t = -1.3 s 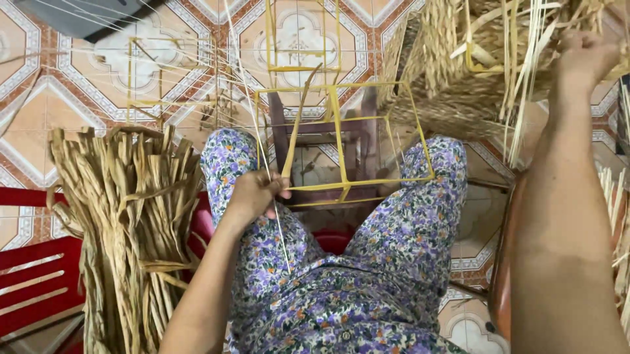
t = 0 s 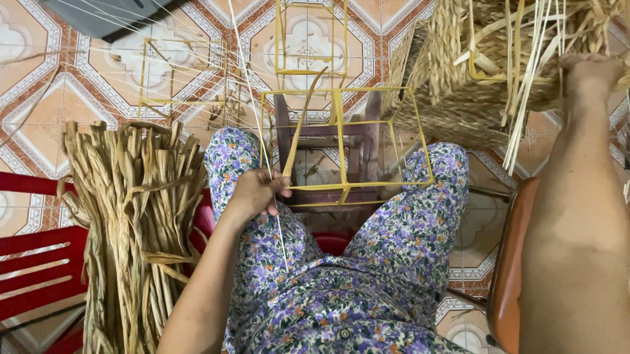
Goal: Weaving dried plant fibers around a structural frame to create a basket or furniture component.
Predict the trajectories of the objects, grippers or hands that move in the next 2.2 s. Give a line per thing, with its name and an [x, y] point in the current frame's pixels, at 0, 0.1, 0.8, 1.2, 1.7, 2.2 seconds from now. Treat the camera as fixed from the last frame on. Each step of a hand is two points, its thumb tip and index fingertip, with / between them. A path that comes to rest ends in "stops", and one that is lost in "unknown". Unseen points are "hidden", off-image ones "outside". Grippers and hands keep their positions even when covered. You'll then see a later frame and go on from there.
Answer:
thin white strip: [260, 138] [260, 138] [266, 145] [272, 159] stops
thin white strip: [561, 54] [561, 53] hidden hidden [301, 150] [286, 152]
left hand: [285, 180]/[285, 182] [284, 180]/[284, 182] [286, 178]/[287, 182] [288, 169]/[288, 171] [283, 164]/[284, 166] [279, 166]/[281, 165]

